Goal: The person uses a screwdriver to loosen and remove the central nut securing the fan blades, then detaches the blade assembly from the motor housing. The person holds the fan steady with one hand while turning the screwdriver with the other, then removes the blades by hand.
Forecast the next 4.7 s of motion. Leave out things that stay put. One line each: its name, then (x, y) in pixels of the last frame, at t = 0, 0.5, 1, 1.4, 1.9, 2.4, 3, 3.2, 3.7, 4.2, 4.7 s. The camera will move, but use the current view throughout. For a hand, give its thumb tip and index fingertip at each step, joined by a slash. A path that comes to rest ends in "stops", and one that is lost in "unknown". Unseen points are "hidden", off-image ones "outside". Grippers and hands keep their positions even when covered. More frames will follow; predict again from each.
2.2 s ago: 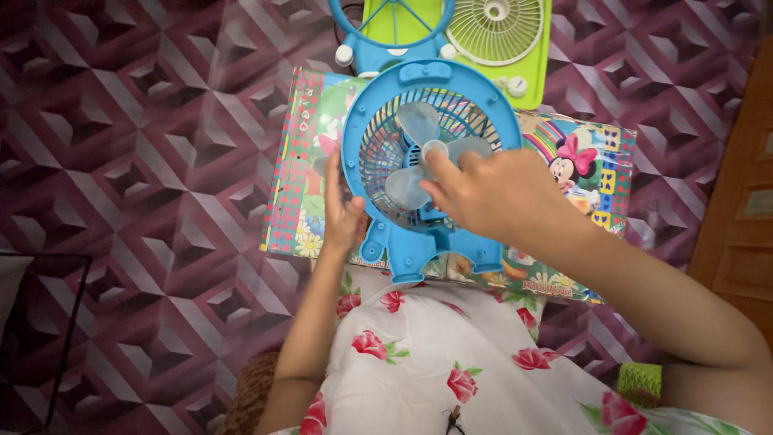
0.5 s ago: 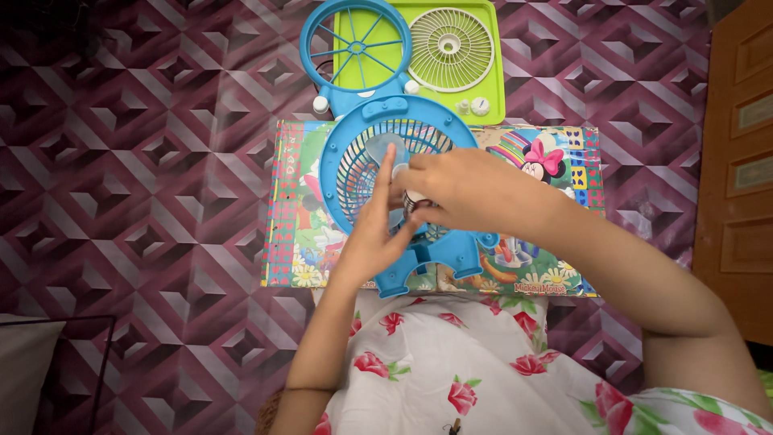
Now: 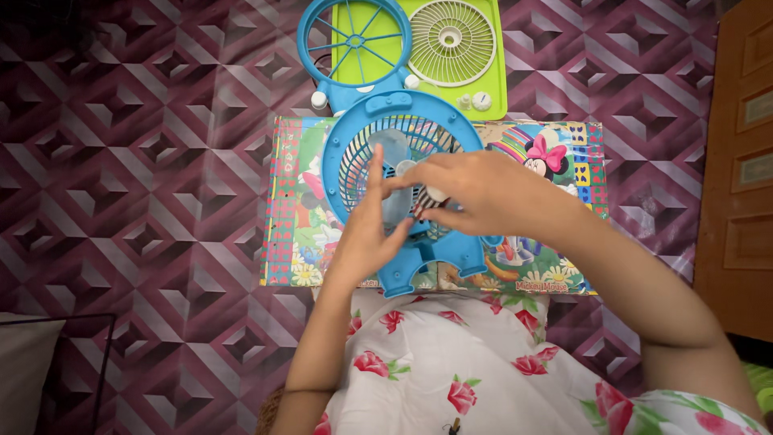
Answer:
stars-and-stripes screwdriver: (426, 202) (514, 183) (550, 243) (516, 271) (504, 261) (511, 253) (623, 248) (579, 255) (455, 216) (414, 214) (403, 208)
left hand: (409, 222)/(373, 148) (381, 215)/(374, 149) (431, 238)/(476, 217) (432, 234)/(477, 215) (419, 236)/(474, 228) (425, 228)/(477, 211) (344, 208)/(292, 166) (337, 219)/(313, 187) (323, 233)/(323, 193) (324, 235)/(324, 192) (326, 227)/(322, 188)
right hand: (424, 221)/(401, 185) (538, 177)/(545, 140) (575, 199)/(559, 197) (501, 226)/(490, 226) (478, 232)/(484, 217) (502, 217)/(496, 208) (632, 247)/(628, 234) (602, 262)/(614, 232) (469, 245)/(499, 212) (418, 252)/(420, 218) (405, 247)/(402, 214)

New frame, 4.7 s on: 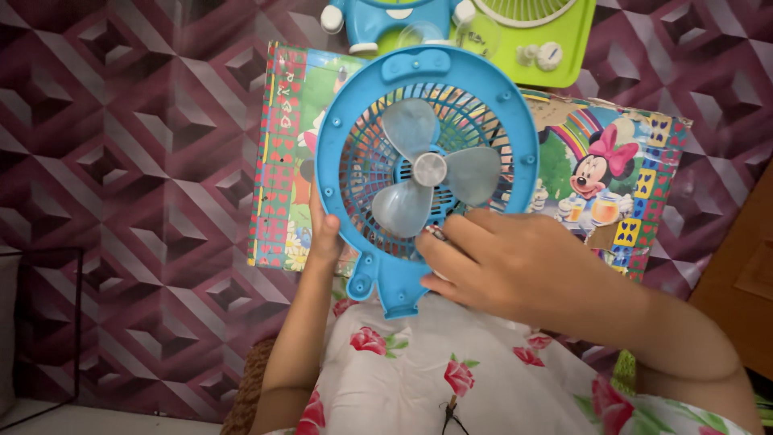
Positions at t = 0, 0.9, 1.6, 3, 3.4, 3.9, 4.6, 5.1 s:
blue plastic fan housing: (428, 172) (429, 185) (434, 205) (439, 191) (443, 190) (433, 183) (417, 173) (418, 173)
stars-and-stripes screwdriver: (437, 234) hidden hidden (475, 271) (614, 229) (610, 177) (557, 177) (551, 163)
translucent three-blade propeller assembly: (429, 169) (435, 177) (439, 192) (443, 183) (446, 180) (433, 174) (416, 165) (417, 162)
left hand: (334, 217)/(331, 150) (443, 254)/(397, 166) (441, 259)/(405, 173) (434, 259)/(433, 194) (443, 246)/(420, 161) (434, 241)/(406, 136) (389, 191)/(360, 117) (423, 236)/(421, 166)
right hand: (431, 284)/(435, 247) (433, 269)/(426, 226) (464, 290)/(440, 264) (453, 289)/(474, 247) (701, 219)/(682, 199) (672, 204)/(630, 197) (544, 201)/(577, 181) (485, 180)/(488, 144)

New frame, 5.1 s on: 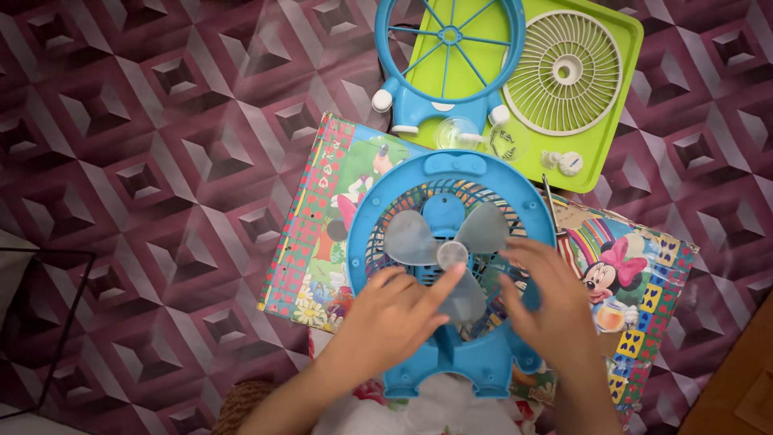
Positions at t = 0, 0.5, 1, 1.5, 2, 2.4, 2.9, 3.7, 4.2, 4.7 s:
blue plastic fan housing: (452, 266) (461, 269) (454, 274) (445, 274) (458, 284) (462, 289) (456, 286) (457, 278) (454, 269) (450, 267)
translucent three-blade propeller assembly: (452, 256) (464, 259) (462, 264) (462, 264) (461, 274) (467, 276) (462, 276) (446, 267) (457, 265) (458, 264)
left hand: (445, 322)/(458, 264) (402, 279)/(349, 225) (388, 291)/(349, 246) (378, 289)/(349, 246) (393, 315)/(376, 276) (387, 319)/(371, 285) (384, 318)/(371, 284) (379, 319)/(366, 289) (380, 312)/(366, 284) (378, 312)/(363, 287)
right hand: (507, 280)/(516, 252) (468, 250)/(485, 209) (438, 218)/(465, 218) (454, 213)/(462, 213) (426, 318)/(500, 237) (431, 305)/(484, 231) (424, 305)/(495, 229) (431, 305)/(458, 216) (437, 291)/(447, 237) (431, 280)/(451, 241)

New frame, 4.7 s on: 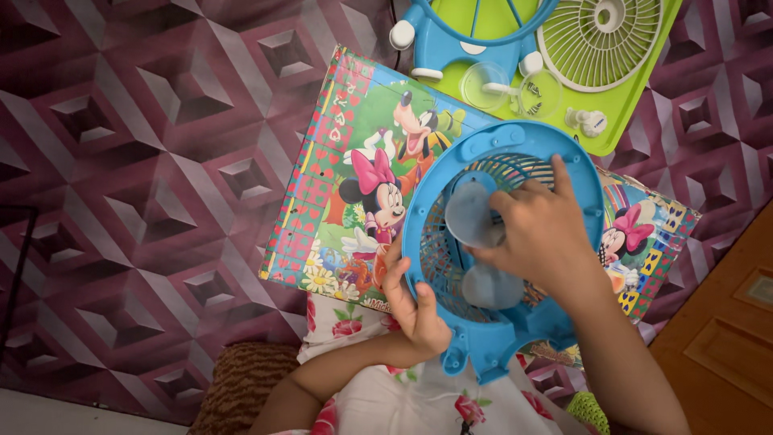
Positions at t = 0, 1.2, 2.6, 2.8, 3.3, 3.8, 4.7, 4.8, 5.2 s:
blue plastic fan housing: (504, 242) (479, 240) (483, 231) (489, 231) (508, 236) (534, 242) (513, 246) stops
stars-and-stripes screwdriver: (608, 234) (608, 234) (608, 234) (608, 234) (608, 234) (608, 234) (636, 261) (636, 263) (703, 343)
translucent three-blade propeller assembly: (504, 236) (490, 236) (489, 231) (485, 233) (508, 233) (535, 240) (512, 245) stops
left hand: (421, 286)/(403, 260) (512, 287)/(571, 299) (492, 261)/(545, 265) (493, 269)/(541, 265) (507, 289)/(569, 294) (478, 242)/(559, 208) (467, 265)/(563, 213) stops
right hand: (473, 251)/(498, 210) (560, 278)/(560, 255) (559, 261)/(559, 236) (567, 260)/(564, 233) (620, 264)/(627, 238) (575, 264)/(617, 233) (650, 323)/(636, 283) (650, 323)/(639, 284) outside/(731, 341)

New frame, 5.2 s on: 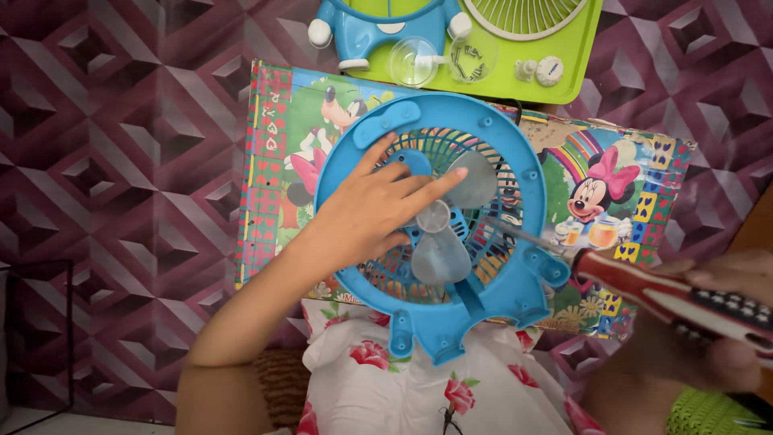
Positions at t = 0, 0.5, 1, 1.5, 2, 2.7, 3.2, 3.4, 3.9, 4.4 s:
blue plastic fan housing: (431, 219) (431, 220) (432, 218) (428, 219) (427, 214) (426, 211) (418, 208) (421, 208) (426, 210) (444, 213)
stars-and-stripes screwdriver: (634, 284) (541, 251) (488, 247) (495, 240) (496, 234) (496, 241) (497, 246) (509, 236) (515, 238) (535, 244)
translucent three-blade propeller assembly: (432, 216) (432, 218) (434, 216) (434, 216) (433, 212) (433, 211) (424, 211) (427, 209) (436, 209) (450, 207)
left hand: (399, 242)/(464, 170) (398, 242)/(461, 173) (400, 242)/(461, 171) (400, 245)/(462, 170) (403, 239)/(466, 172) (399, 233)/(477, 165) (395, 218)/(471, 167) (391, 209)/(470, 160) (403, 204)/(478, 161) (417, 213)/(522, 167)
right hand: (729, 331)/(688, 275) (553, 271)/(567, 227) (477, 269)/(486, 239) (484, 282)/(493, 225) (486, 279)/(459, 229) (495, 268)/(482, 243) (484, 264)/(471, 227) (489, 256)/(478, 215) (498, 256)/(483, 214) (536, 270)/(562, 223)

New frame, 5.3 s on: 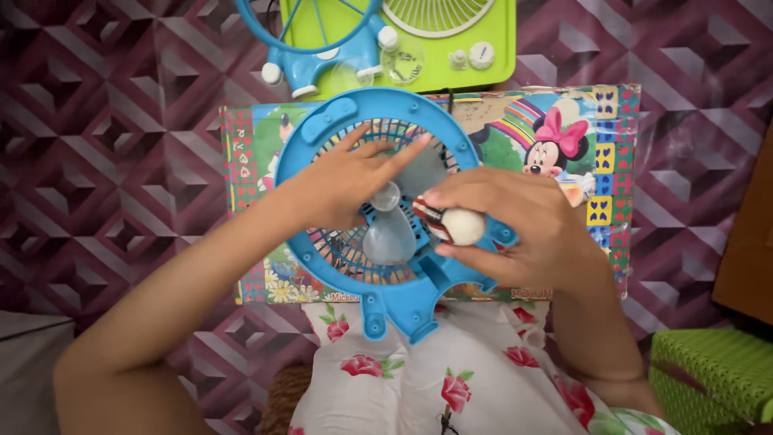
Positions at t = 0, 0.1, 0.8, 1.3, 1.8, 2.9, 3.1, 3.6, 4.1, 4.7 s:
blue plastic fan housing: (383, 204) (378, 206) (378, 205) (374, 212) (376, 206) (355, 204) (356, 206) (350, 209) (360, 207) (382, 213)
stars-and-stripes screwdriver: (437, 217) (436, 216) (450, 218) (444, 191) (425, 202) hidden hidden hidden hidden (389, 274)
translucent three-blade propeller assembly: (385, 196) (382, 196) (381, 194) (379, 204) (381, 197) (363, 190) (359, 198) (353, 197) (363, 196) (378, 195)
left hand: (356, 218)/(427, 136) (352, 217)/(423, 132) (326, 208)/(352, 106) (345, 224)/(408, 139) (351, 223)/(382, 194) (420, 280)/(449, 261) (422, 280)/(451, 260) (432, 267)/(462, 246) (431, 254)/(484, 258) (441, 246)/(499, 262)
right hand: (441, 244)/(435, 200) (435, 246)/(434, 196) (438, 240)/(459, 196) (449, 225)/(419, 189) (394, 226)/(416, 170) (376, 231)/(396, 192) (385, 239)/(395, 222) (401, 250)/(369, 226) (368, 200)/(396, 157) (428, 295)/(375, 273)

